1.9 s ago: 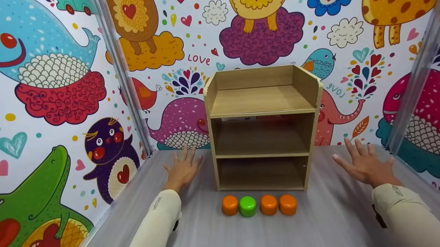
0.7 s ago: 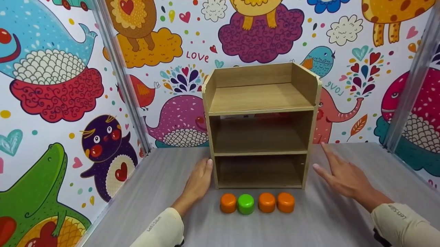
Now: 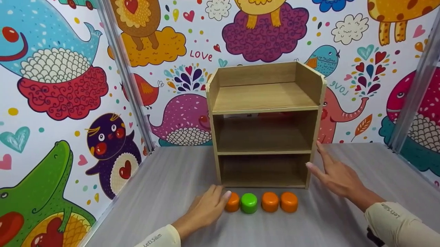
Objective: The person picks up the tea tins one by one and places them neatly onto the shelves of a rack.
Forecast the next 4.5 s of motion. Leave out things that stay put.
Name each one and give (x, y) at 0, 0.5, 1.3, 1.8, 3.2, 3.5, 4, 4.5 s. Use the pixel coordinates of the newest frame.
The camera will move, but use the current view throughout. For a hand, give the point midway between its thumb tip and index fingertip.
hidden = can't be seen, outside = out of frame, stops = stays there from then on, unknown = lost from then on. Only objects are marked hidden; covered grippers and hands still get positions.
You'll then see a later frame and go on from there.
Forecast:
left hand: (227, 194) (230, 204) (232, 204) stops
right hand: (312, 156) (309, 151) (306, 141) stops

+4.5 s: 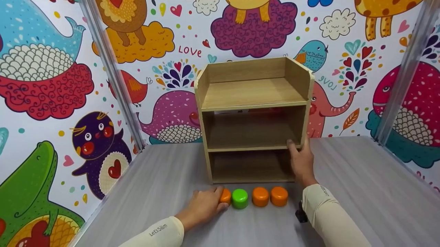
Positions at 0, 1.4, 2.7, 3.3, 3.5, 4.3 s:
orange tea tin: (223, 197) (223, 181) (217, 158) (217, 144) (218, 140) (219, 124)
left hand: (225, 202) (225, 184) (219, 160) (219, 147) (220, 143) (221, 128)

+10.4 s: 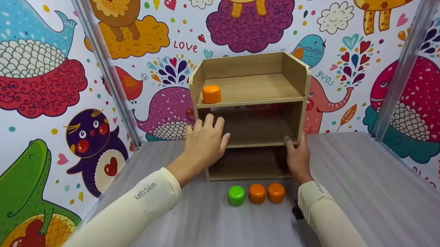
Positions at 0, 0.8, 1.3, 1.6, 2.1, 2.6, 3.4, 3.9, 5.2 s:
green tea tin: (236, 196) (236, 196) (236, 196) (236, 196) (238, 194) (238, 194) (238, 192) (235, 180) (238, 132)
left hand: (225, 131) (240, 177) (244, 189) (245, 194) (245, 198) (244, 199) (243, 198) (240, 184) (246, 137)

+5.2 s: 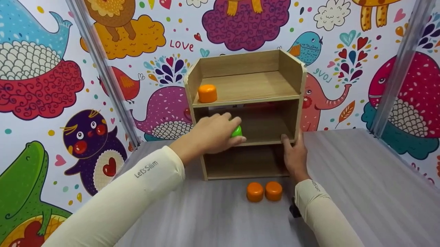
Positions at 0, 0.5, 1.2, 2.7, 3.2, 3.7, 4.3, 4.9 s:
green tea tin: (234, 131) (235, 115) (234, 92) (229, 89) stops
left hand: (242, 136) (242, 119) (242, 95) (236, 90) (236, 89) (239, 87) (249, 120) (260, 178)

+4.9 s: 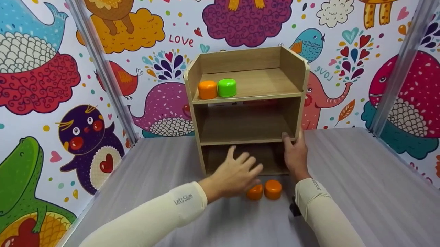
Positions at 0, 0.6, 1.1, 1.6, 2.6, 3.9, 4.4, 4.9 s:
orange tea tin: (254, 191) (254, 191) (254, 191) (256, 189) (256, 190) (258, 162) (260, 146) (262, 128)
left hand: (260, 176) (263, 195) (263, 195) (263, 195) (263, 196) (264, 168) (267, 152) (269, 133)

